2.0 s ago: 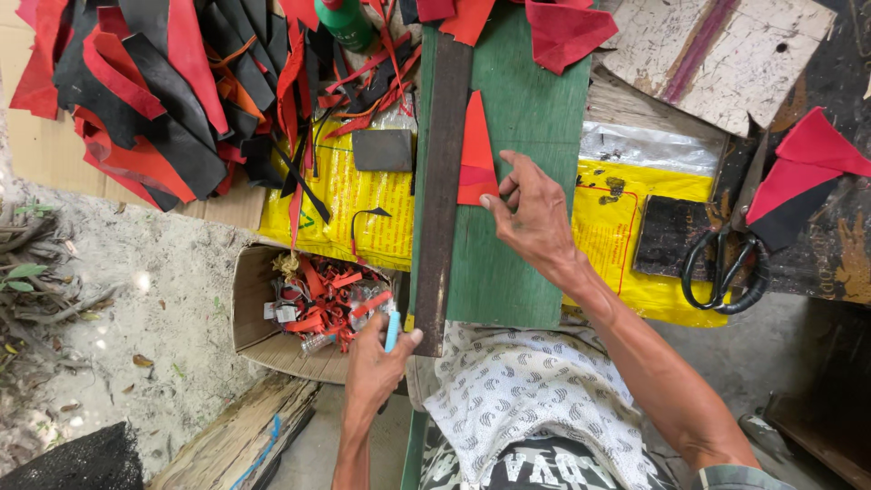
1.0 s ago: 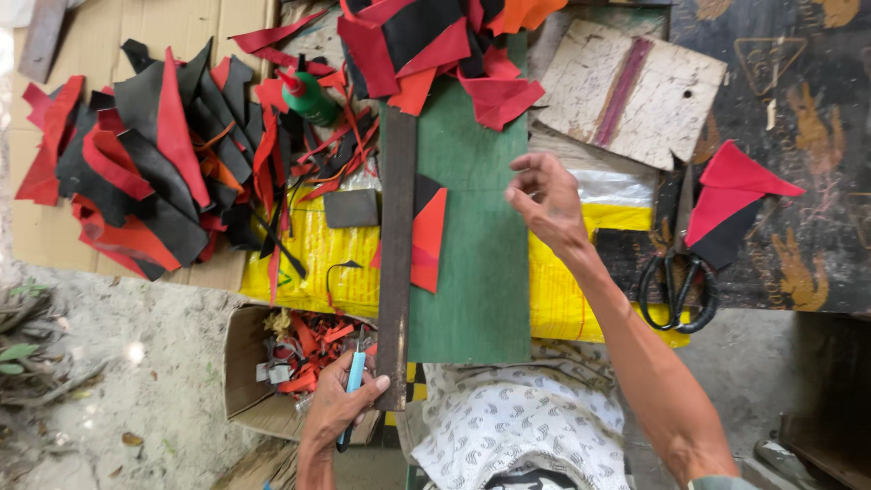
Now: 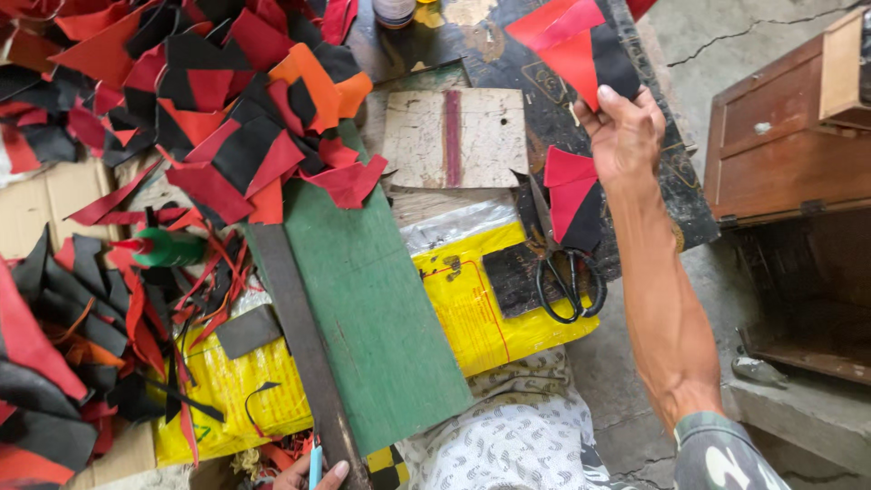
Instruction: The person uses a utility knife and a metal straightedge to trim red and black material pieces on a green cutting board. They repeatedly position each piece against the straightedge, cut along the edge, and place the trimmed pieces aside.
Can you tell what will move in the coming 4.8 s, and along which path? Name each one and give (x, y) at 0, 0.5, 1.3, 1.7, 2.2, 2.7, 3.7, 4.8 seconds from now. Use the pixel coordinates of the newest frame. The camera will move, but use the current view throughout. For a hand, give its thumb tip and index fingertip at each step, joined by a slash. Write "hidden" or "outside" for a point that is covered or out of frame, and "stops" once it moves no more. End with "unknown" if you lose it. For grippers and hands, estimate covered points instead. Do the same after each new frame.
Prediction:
light blue utility knife: (316, 465) (318, 459) (311, 453) (310, 461) (314, 460) (313, 460) (313, 460) (299, 482)
orange, red and black triangular patchwork piece: (578, 48) (562, 69) stops
red and black T-shaped patchwork piece: (242, 163) (242, 163) (243, 185) (352, 277) (447, 135) (449, 138) (448, 142) (426, 194)
left hand: (349, 456)/(334, 466) (342, 454)/(338, 463) (336, 450)/(325, 465) (336, 454)/(328, 469) (340, 456)/(331, 471) (341, 455)/(330, 468) (341, 455)/(333, 468) (325, 474)/(323, 480)
right hand: (604, 94)/(609, 77) (412, 179)/(405, 171) (284, 190)/(285, 151) (384, 273)/(387, 240) (464, 141)/(468, 120) (470, 144)/(472, 128) (469, 150)/(472, 136) (461, 203)/(456, 178)

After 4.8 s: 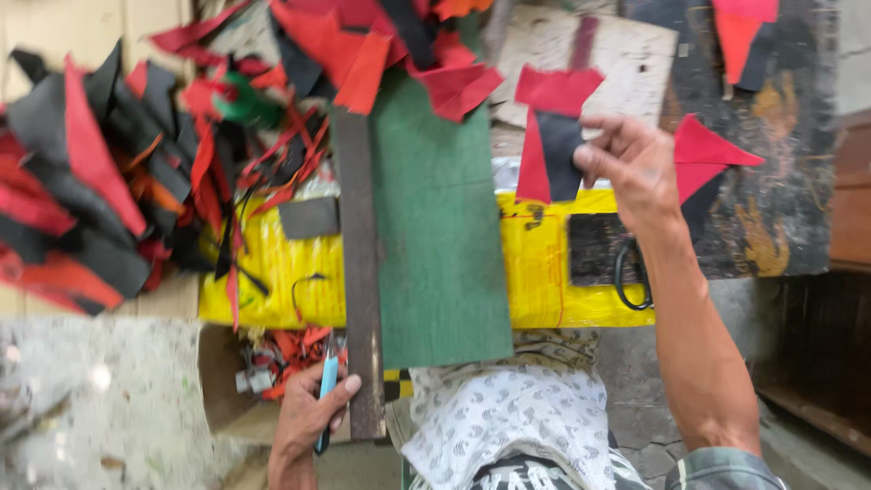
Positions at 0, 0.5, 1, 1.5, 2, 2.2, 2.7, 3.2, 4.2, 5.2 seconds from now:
light blue utility knife: (328, 380) (336, 384) (349, 380) (348, 378) stops
dark metal straightedge: (361, 272) (366, 265) (372, 250) stops
red and black T-shaped patchwork piece: (555, 133) (405, 204) (393, 189) (392, 193) (394, 193) (393, 194) (390, 185) (396, 191) stops
left hand: (354, 380)/(350, 384) (361, 376)/(363, 379) (368, 368)/(368, 383) (365, 366)/(370, 378) (364, 365)/(371, 377) (366, 364)/(372, 377) (367, 363)/(373, 375) (366, 363)/(369, 383) stops
right hand: (581, 154)/(584, 124) (416, 219)/(412, 192) (392, 209)/(388, 183) (391, 210)/(389, 184) (391, 210)/(389, 185) (388, 212)/(386, 185) (374, 197)/(356, 172) (382, 158)/(376, 142) (380, 144)/(378, 136) (382, 144)/(383, 137)

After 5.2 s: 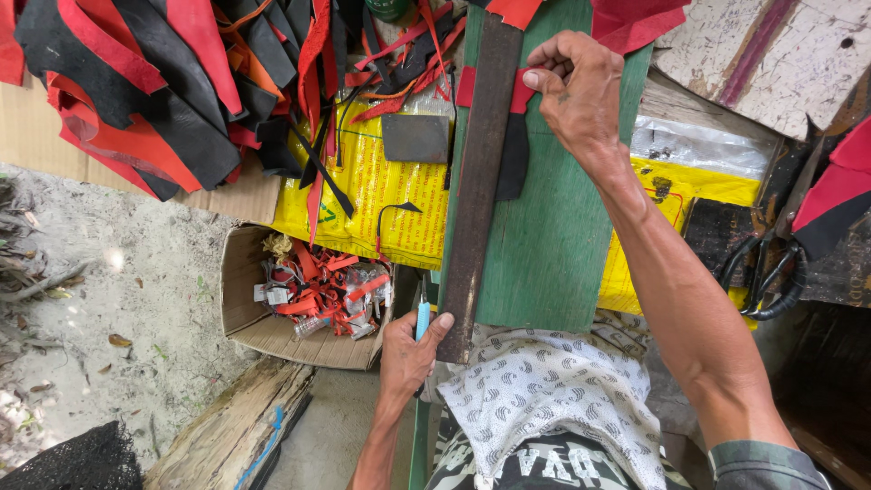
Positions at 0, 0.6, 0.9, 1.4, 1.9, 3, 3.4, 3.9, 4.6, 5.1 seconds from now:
light blue utility knife: (422, 320) (423, 318) (423, 316) (438, 192) (480, 90) (481, 101) (478, 117) (473, 148) (482, 88) (478, 117)
red and black T-shaped patchwork piece: (514, 133) (515, 126) (519, 114) (527, 86) stops
left hand: (448, 316)/(442, 336) (447, 313)/(441, 335) (449, 313)/(445, 331) (443, 200)/(450, 186) (483, 90)/(480, 86) (482, 109)/(475, 121) (480, 123)/(473, 133) (471, 152)/(466, 162) (482, 88)/(473, 110) (478, 121)/(471, 135)
right hand: (532, 72)/(537, 64) (482, 169)/(497, 97) (478, 187)/(494, 96) (484, 184)/(499, 83) (500, 175)/(503, 70) stops

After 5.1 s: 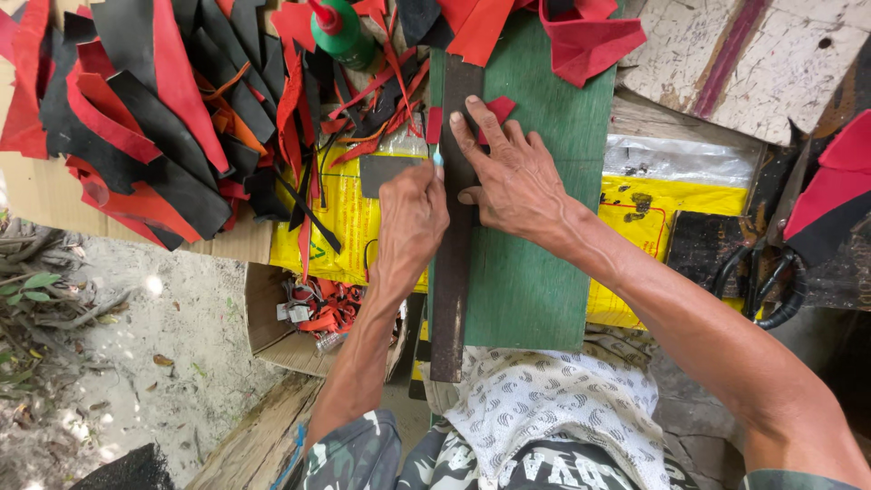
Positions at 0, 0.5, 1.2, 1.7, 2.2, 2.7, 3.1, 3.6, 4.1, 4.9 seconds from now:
light blue utility knife: (438, 162) (435, 161) (439, 145) (436, 196) (439, 137) (441, 143) (441, 159) (423, 200) (418, 123) (410, 374)
red and black T-shaped patchwork piece: (494, 117) (494, 117) (494, 117) (494, 117) (494, 117) (494, 117) (494, 117) (494, 117) (494, 117) (493, 160)
grey rectangular sharpening stone: (382, 173) (382, 173) (382, 173) (382, 173) (382, 173) (382, 173) (382, 179) (391, 183) (368, 184) (388, 196)
left hand: (438, 166)/(434, 178) (433, 166)/(430, 173) (438, 148)/(434, 164) (436, 201)/(432, 214) (438, 137)/(435, 153) (441, 147)/(437, 160) (441, 168)/(438, 182) (420, 204)/(419, 209) (428, 133)/(407, 102) (444, 377)/(423, 375)
right hand: (468, 205)/(456, 119) (469, 209)/(457, 118) (470, 210)/(458, 119) (471, 210)/(459, 120) (472, 208)/(458, 118) (476, 209)/(461, 119) (474, 209)/(463, 118) (470, 210)/(462, 119) (474, 210)/(465, 119) (496, 154)/(498, 115)

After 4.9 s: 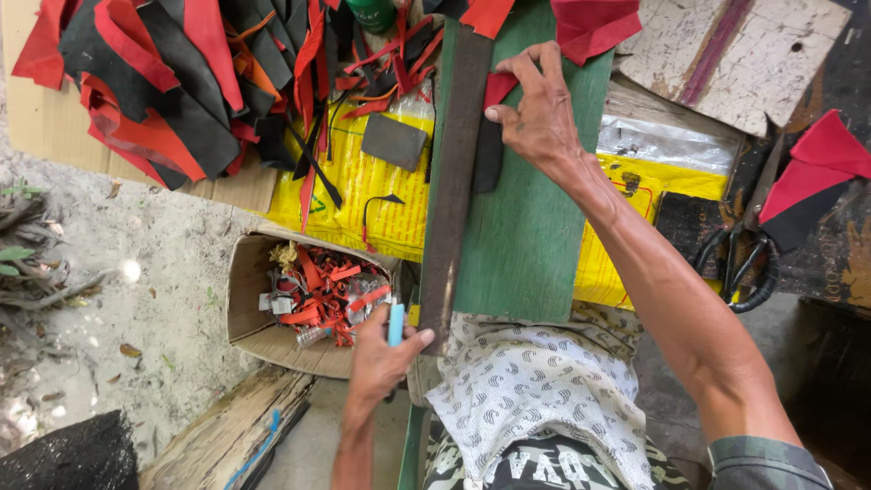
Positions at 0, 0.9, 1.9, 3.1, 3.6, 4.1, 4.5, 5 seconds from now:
light blue utility knife: (396, 325) (341, 331) (375, 328) (408, 318) stops
dark metal straightedge: (452, 188) (416, 202) (434, 195) (457, 189) stops
red and black T-shaped patchwork piece: (491, 129) (491, 157) (477, 128) (485, 137) stops
left hand: (431, 329)/(409, 329) (372, 336)/(370, 329) (398, 326)/(399, 325) (430, 312)/(431, 315) stops
right hand: (496, 111)/(501, 71) (498, 179)/(525, 138) (486, 120)/(492, 101) (492, 136)/(498, 82) (492, 131)/(492, 78) stops

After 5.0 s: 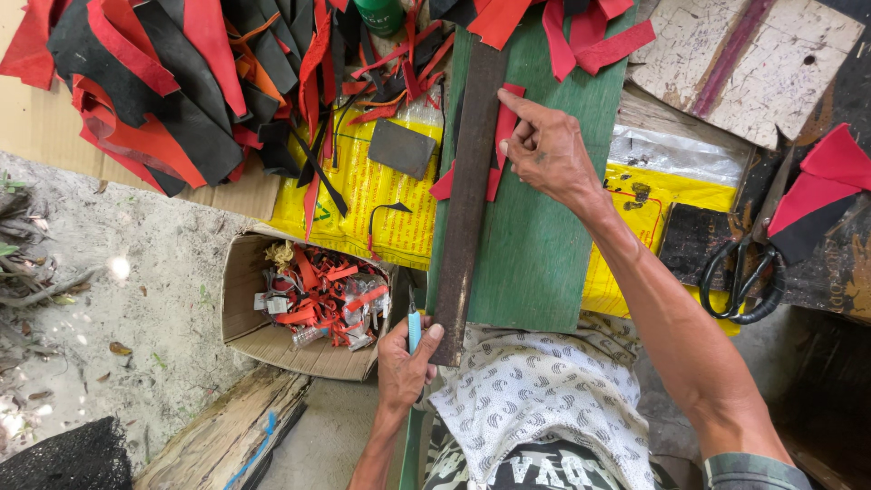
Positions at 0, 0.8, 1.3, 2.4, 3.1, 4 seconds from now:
light blue utility knife: (414, 332) (412, 327) (449, 136) (464, 100) (465, 110) (460, 158)
red and black T-shaped patchwork piece: (499, 144) (499, 140) (505, 118) stops
left hand: (436, 327)/(437, 325) (433, 321)/(434, 331) (453, 148)/(454, 130) (462, 105)/(458, 95) (465, 115)/(461, 125) (458, 170)/(458, 170)
right hand: (506, 145)/(503, 91) (486, 155)/(483, 97) (472, 181)/(484, 92) (483, 188)/(486, 81) stops

